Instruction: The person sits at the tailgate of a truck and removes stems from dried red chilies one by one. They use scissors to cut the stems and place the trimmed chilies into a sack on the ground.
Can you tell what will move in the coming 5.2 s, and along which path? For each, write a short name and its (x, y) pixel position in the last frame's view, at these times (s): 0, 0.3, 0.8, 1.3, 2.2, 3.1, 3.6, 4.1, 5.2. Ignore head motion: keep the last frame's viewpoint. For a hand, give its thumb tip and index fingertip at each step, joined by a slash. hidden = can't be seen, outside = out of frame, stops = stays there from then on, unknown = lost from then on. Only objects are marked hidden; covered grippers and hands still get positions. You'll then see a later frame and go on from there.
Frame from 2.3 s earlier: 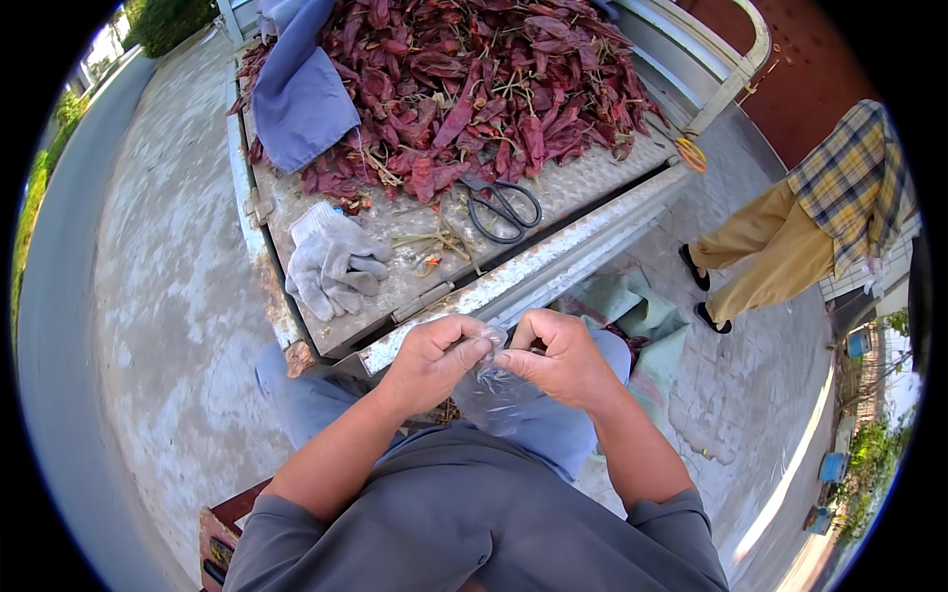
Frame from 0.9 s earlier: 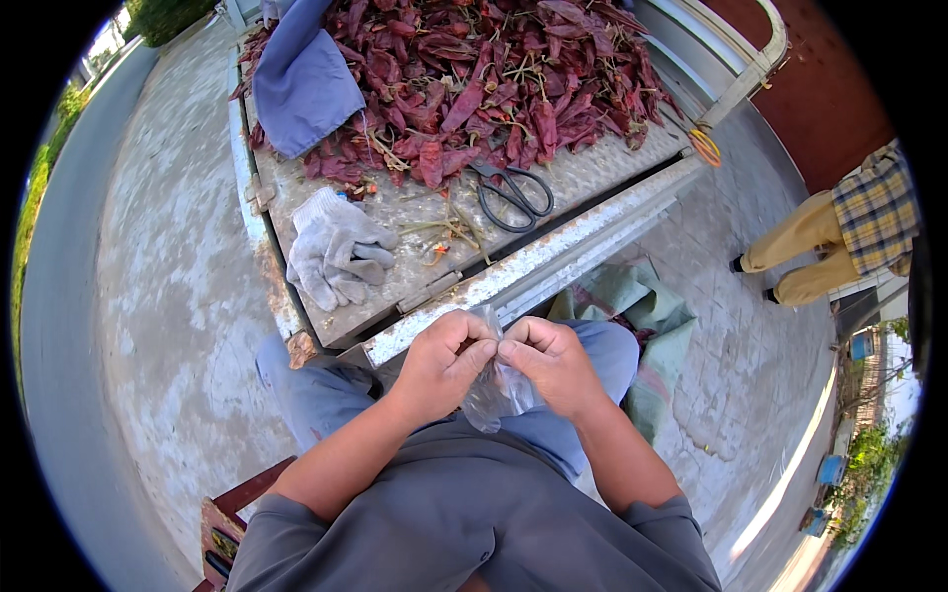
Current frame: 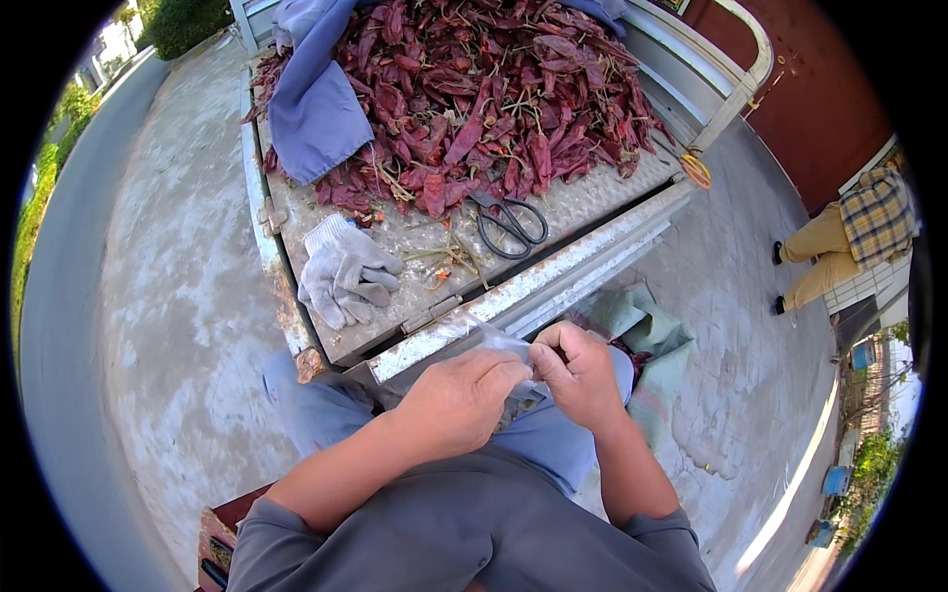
clear plastic glove: (511, 355) (515, 366) (516, 369) (533, 358) (526, 299) (494, 300) hidden hidden hidden
gray knit glove: (353, 275) (353, 275) (353, 275) (353, 275) (353, 275) (353, 275) (353, 275) (353, 275) (355, 223)
left hand: (495, 394)/(517, 372) (496, 422)/(496, 415) (497, 425)/(494, 421) (499, 379)/(507, 369) (519, 304)/(526, 292) (465, 233)/(511, 229) (526, 279)/(519, 251) (507, 318)/(511, 272) (311, 193)/(315, 187)
right hand: (533, 351)/(539, 358) (534, 350)/(536, 359) (551, 338)/(540, 348) (564, 336)/(556, 346) (495, 369)/(507, 364) (466, 405)/(481, 403) (483, 374)/(504, 357) (445, 401)/(452, 384) (453, 394)/(457, 391)

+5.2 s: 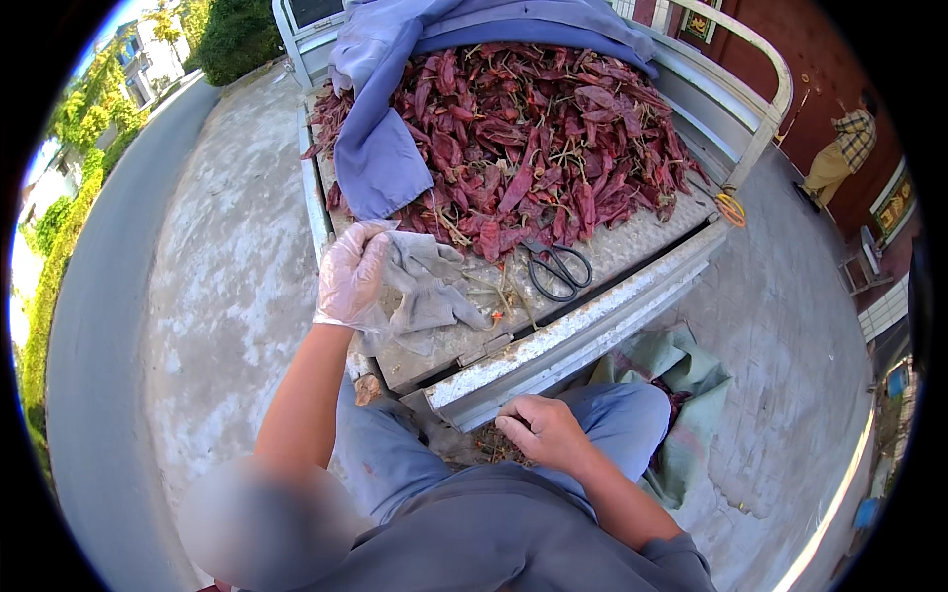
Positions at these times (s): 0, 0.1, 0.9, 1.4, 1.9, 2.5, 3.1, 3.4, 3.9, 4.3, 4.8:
gray knit glove: (415, 263) (381, 235) (558, 346) (570, 364) (552, 382) (559, 387) (557, 401) (548, 414) (565, 361) (552, 364) (525, 373)
left hand: (375, 235)/(378, 229) (337, 227)/(344, 223) (508, 344)/(519, 348) (512, 390)/(509, 376) (525, 406)/(527, 403) (521, 406)/(530, 397) (523, 443)/(527, 440) (530, 469)/(530, 461) (570, 352)/(590, 341) (578, 323)/(619, 322) (562, 326)/(575, 301)
right hand: (499, 424)/(503, 421) (500, 415)/(502, 411) (590, 374)/(570, 370) (598, 391)/(602, 398) (567, 405)/(578, 409) (561, 404)/(573, 408) (553, 413)/(565, 419) (571, 400)/(583, 411) (543, 423)/(563, 433) (528, 423)/(544, 425) (481, 465)/(506, 463)

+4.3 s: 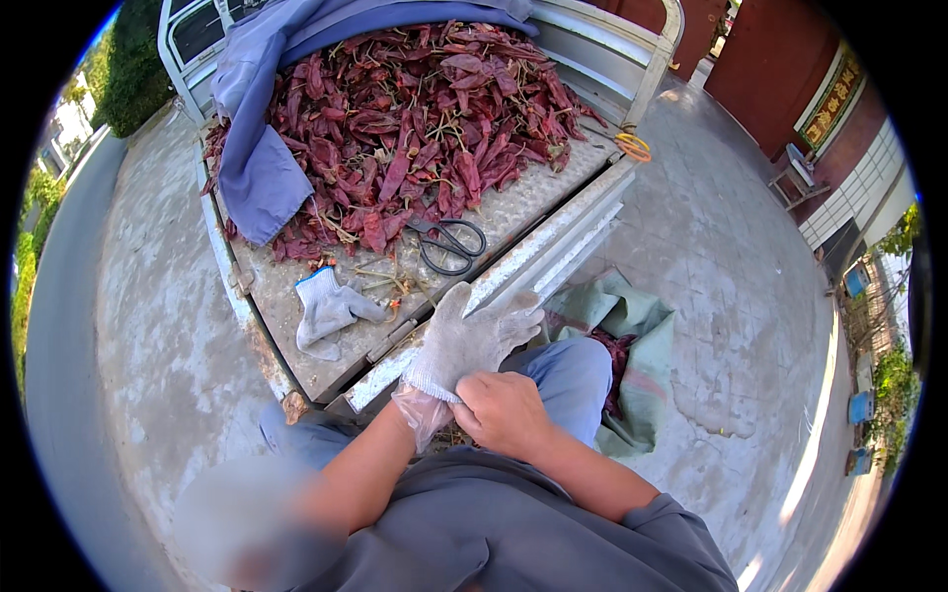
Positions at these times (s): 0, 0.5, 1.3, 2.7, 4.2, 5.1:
gray knit glove: (462, 340) (433, 357) hidden hidden hidden hidden
gray knit glove with blue cuff trim: (330, 308) (330, 308) (318, 285) (329, 297) stops
dried red chili: hidden hidden hidden (374, 238) (386, 237) (410, 365)
left hand: (479, 293)/(523, 282) (458, 300)/(470, 272) (296, 313)/(291, 292) (404, 382)/(391, 368) (422, 400)/(410, 390) (397, 382)/(384, 374)
right hand: (453, 405)/(470, 404) (415, 459)/(439, 451) (436, 311)/(445, 314) (414, 376)/(415, 362) (412, 239)/(420, 225) (428, 384)/(429, 352)

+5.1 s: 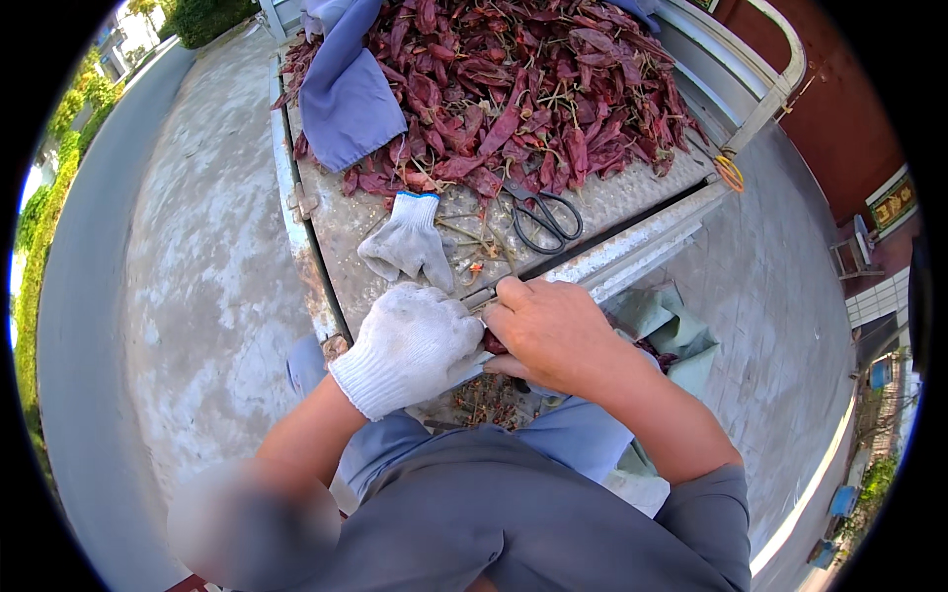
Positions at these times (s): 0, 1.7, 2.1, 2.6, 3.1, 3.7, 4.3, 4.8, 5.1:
gray knit glove with blue cuff trim: (407, 241) (217, 240) (274, 343) stops
dried red chili: hidden (492, 183) (492, 183) (478, 183) (473, 282) (479, 345) (515, 338) (492, 337) (521, 341)
left hand: (461, 351)/(449, 339) (200, 261)/(209, 237) (250, 300)/(245, 280) (357, 298)/(356, 276) (441, 309)/(440, 278) (461, 357)/(438, 356) (464, 361)/(457, 324) (462, 333)/(466, 327) (475, 354)/(465, 345)
right hand: (495, 361)/(507, 329) (595, 322)/(592, 315) (534, 245)/(536, 231) (488, 175)/(480, 158) (484, 290)/(473, 271) (470, 339)/(469, 352) (510, 320)/(489, 321) (483, 344)/(472, 313) (515, 338)/(500, 312)

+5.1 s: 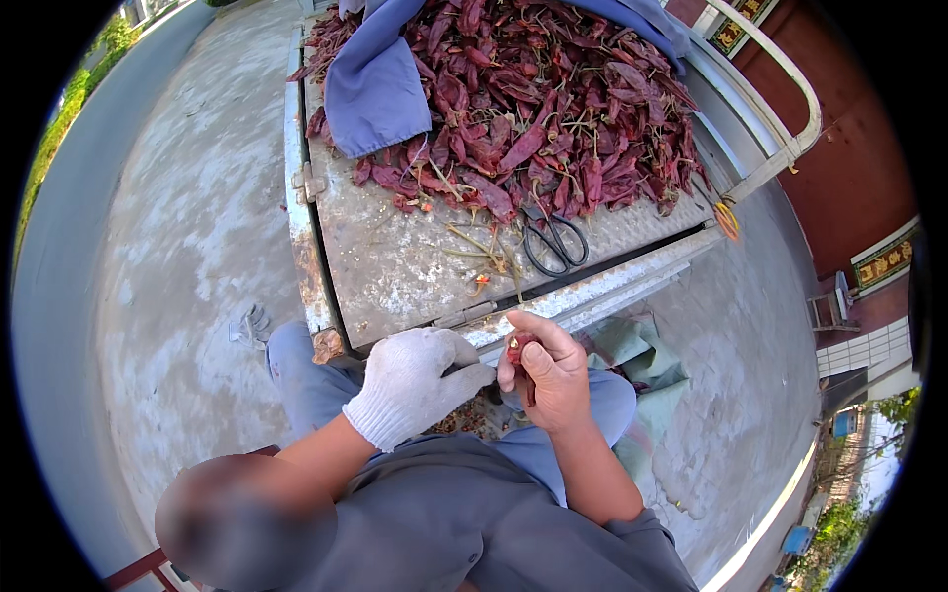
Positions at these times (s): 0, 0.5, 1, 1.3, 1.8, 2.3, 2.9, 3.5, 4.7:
dried red chili: (520, 360) (499, 365) (506, 360) (494, 372) (661, 390) hidden hidden hidden hidden
dried red chili: (490, 195) (490, 195) (490, 195) (490, 195) (490, 195) (490, 195) (497, 180) (574, 242) hidden
left hand: (472, 366)/(461, 356) (482, 363)/(478, 351) (483, 372)/(463, 359) (476, 356)/(472, 350) (404, 302)/(410, 287) (394, 303)/(400, 289) (420, 299)/(425, 282) (453, 199)/(464, 196) (468, 322)/(470, 311)
right hand: (517, 356)/(504, 329) (498, 356)/(498, 352) (509, 346)/(507, 341) (497, 365)/(494, 360) (663, 390)/(668, 385) (636, 352)/(637, 344) (515, 208)/(524, 203) (592, 260)/(601, 267) (521, 356)/(530, 313)

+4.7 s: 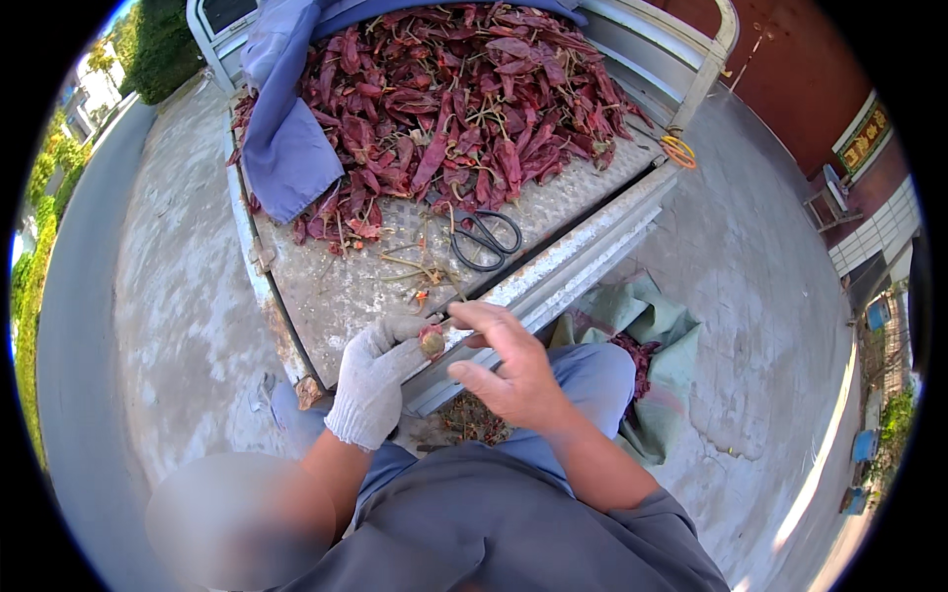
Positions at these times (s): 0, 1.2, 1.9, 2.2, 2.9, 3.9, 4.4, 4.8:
dried red chili: (431, 342) (460, 390) (637, 361) hidden hidden hidden hidden hidden
dried red chili: hidden hidden hidden hidden (361, 274) (453, 411) (476, 425) (518, 377)
left hand: (412, 340)/(415, 329) (441, 378)/(459, 369) (399, 365)/(394, 335) (343, 258)/(322, 227) (341, 341)/(354, 310) (430, 428)/(416, 418) (436, 427)/(420, 422) (355, 316)/(352, 292)
right hand: (463, 358)/(463, 314) (462, 387)/(460, 423) (642, 333)/(639, 327) (662, 360)/(668, 350) (426, 335)/(413, 293) (454, 427)/(467, 405) (468, 391)/(468, 411) (506, 365)/(503, 367)

